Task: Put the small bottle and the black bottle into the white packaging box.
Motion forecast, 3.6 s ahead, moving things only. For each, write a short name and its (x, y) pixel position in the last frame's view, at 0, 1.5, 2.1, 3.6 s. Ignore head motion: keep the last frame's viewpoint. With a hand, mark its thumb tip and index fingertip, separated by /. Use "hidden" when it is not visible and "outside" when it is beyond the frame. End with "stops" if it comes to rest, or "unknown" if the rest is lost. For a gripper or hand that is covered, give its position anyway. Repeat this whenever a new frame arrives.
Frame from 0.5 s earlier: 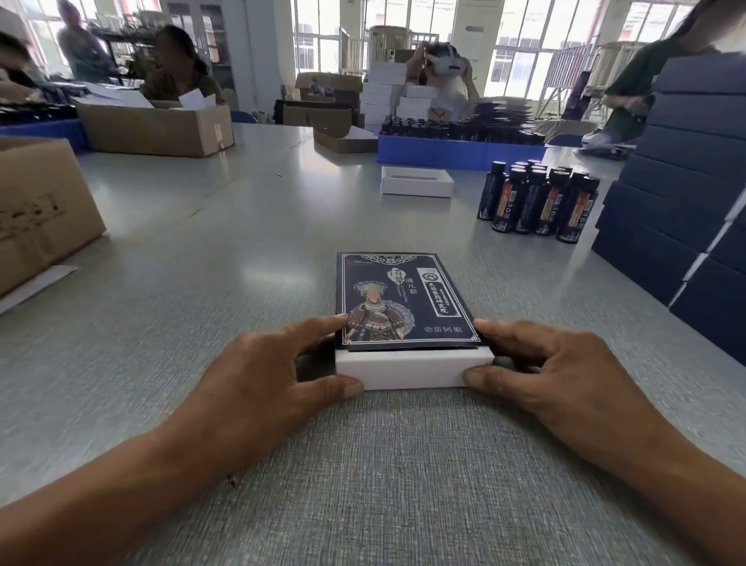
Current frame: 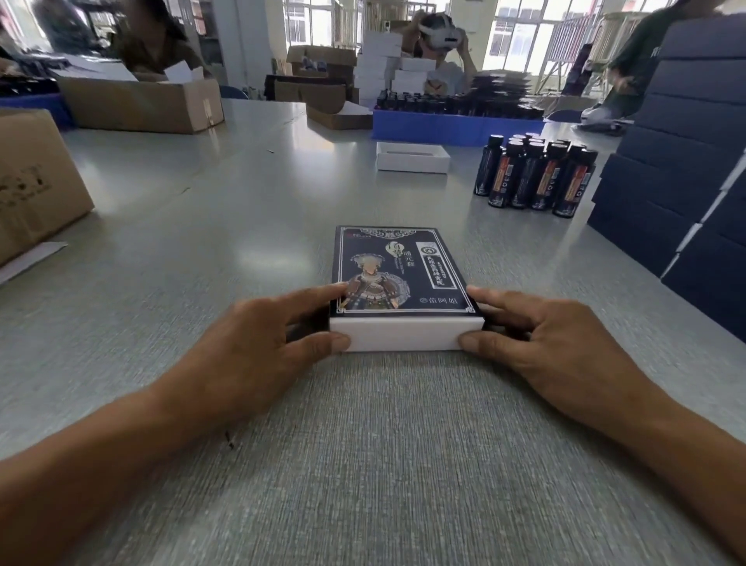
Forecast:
navy illustrated packaging box with white ends: (399, 284) (405, 291) (404, 292) outside
left hand: (349, 345)/(355, 272) (341, 325)/(338, 280) (358, 231)/(349, 225) (352, 250)/(352, 253)
right hand: (462, 346)/(456, 281) (473, 346)/(466, 297) (476, 338)/(465, 284) outside

